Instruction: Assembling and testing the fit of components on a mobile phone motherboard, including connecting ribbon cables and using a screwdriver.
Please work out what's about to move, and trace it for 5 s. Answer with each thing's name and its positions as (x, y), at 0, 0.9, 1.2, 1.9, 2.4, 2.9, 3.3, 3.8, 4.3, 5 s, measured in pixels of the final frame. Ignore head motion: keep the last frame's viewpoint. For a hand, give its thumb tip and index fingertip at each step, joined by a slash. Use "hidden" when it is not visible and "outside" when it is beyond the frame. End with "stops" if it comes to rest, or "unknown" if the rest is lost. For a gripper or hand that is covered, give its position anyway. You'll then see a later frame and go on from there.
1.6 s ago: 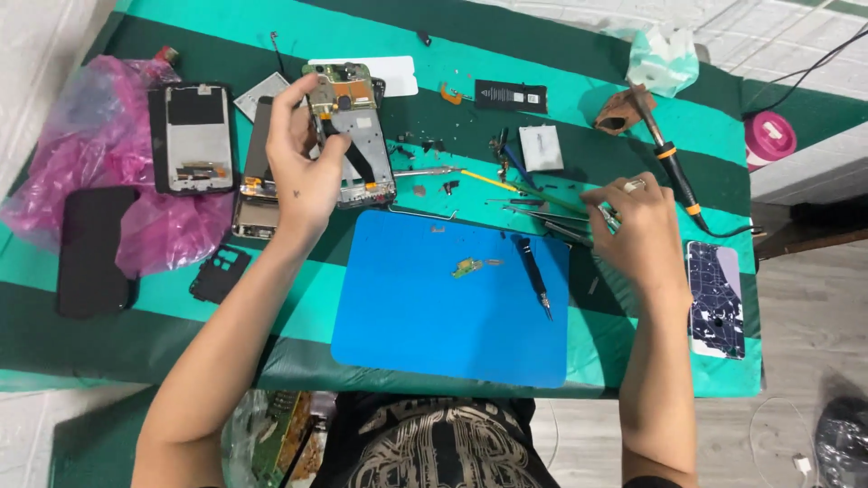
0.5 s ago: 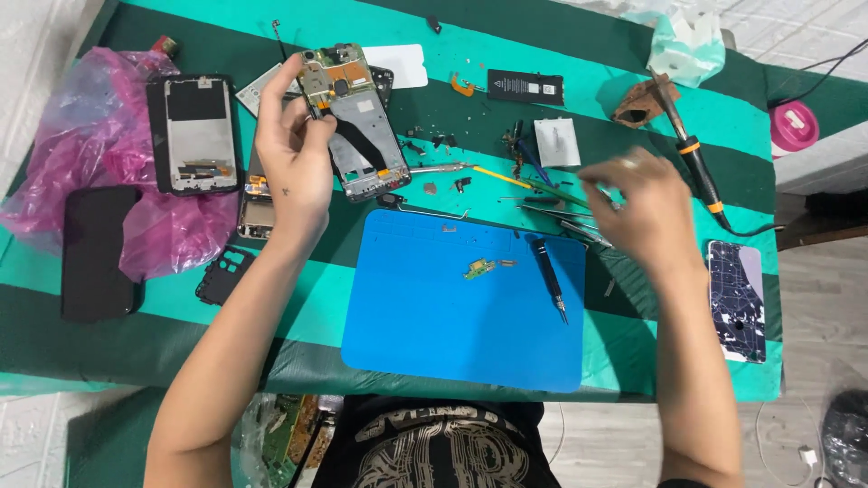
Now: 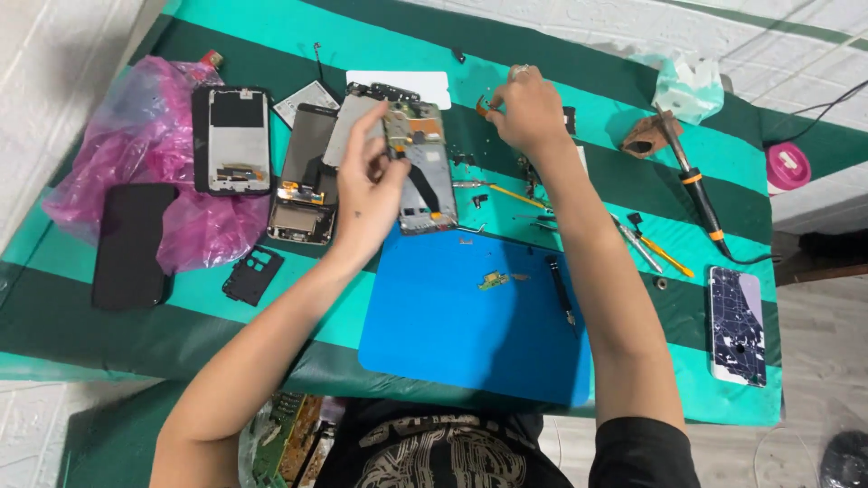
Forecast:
open phone chassis with motherboard: (420, 165) (499, 258) (505, 264) (507, 268) (509, 272) (508, 273) (509, 274) (509, 276) (509, 271) (521, 255)
small orange ribbon cable: (484, 108) (553, 238) (556, 247) (547, 255) (554, 258) (548, 265) (543, 265) (547, 267) (546, 259) (531, 269)
left hand: (402, 162)/(386, 105) (477, 257)/(482, 196) (489, 264)/(494, 202) (493, 266)/(499, 204) (491, 267)/(498, 207) (493, 271)/(499, 211) (494, 272)/(502, 213) (494, 273)/(505, 217) (496, 269)/(498, 201) (509, 270)/(510, 206)
right hand: (487, 113)/(496, 104) (553, 244)/(550, 227) (546, 252)/(554, 238) (545, 264)/(554, 237) (547, 262)/(555, 227) (543, 257)/(545, 242) (542, 259)/(544, 244) (540, 261)/(547, 247) (538, 260)/(545, 232) (524, 273)/(536, 273)

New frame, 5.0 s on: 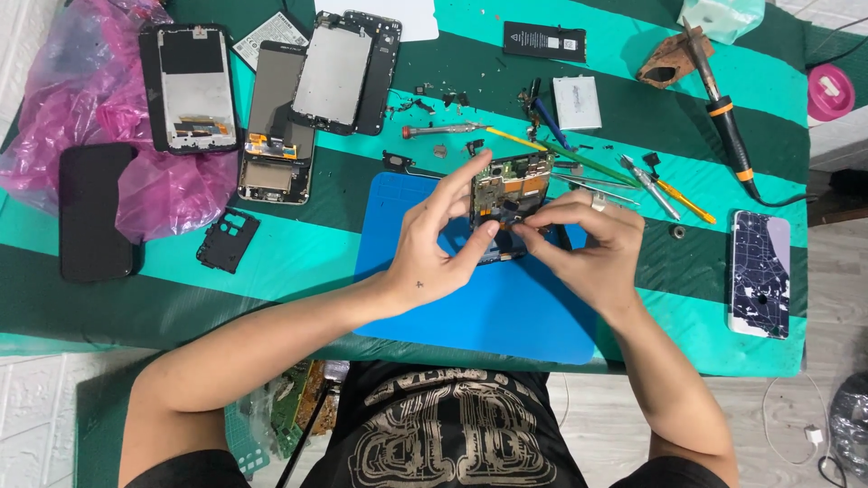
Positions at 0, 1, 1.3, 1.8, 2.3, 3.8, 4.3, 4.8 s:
left hand: (497, 224)/(493, 148) (496, 219)/(497, 169) (495, 220)/(494, 177) (485, 220)/(482, 179) (493, 214)/(485, 158) (506, 227)/(498, 180) (503, 231)/(494, 176) (496, 231)/(495, 165)
right hand: (516, 227)/(529, 227) (510, 231)/(539, 233) (507, 233)/(536, 239) (507, 232)/(525, 242) (518, 227)/(521, 222) (519, 242)/(520, 271) (524, 231)/(527, 235) (530, 213)/(538, 202)

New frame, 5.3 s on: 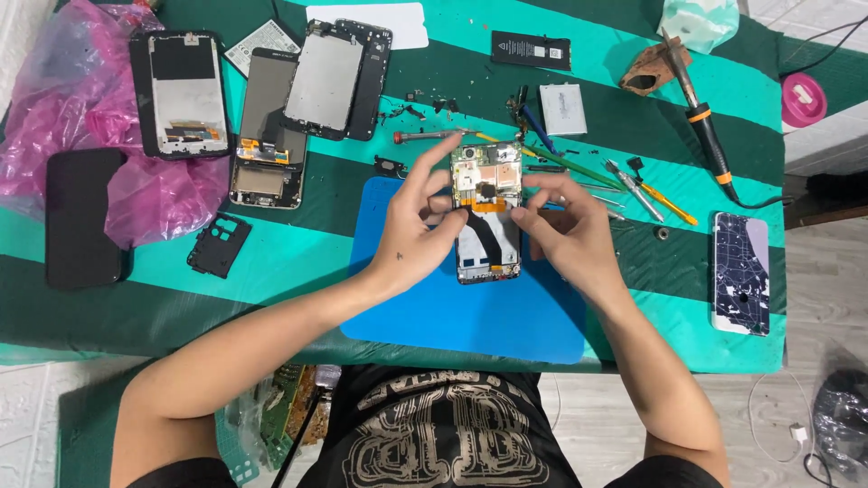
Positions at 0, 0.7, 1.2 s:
open phone chassis with motherboard: (487, 211) (514, 186) (517, 189)
small orange ribbon cable: (490, 206) (513, 180) (514, 185)
left hand: (460, 215)/(461, 137) (445, 182)/(472, 190) (442, 189)/(472, 172)
right hand: (517, 213)/(520, 184) (539, 196)/(544, 183) (541, 200)/(545, 185)

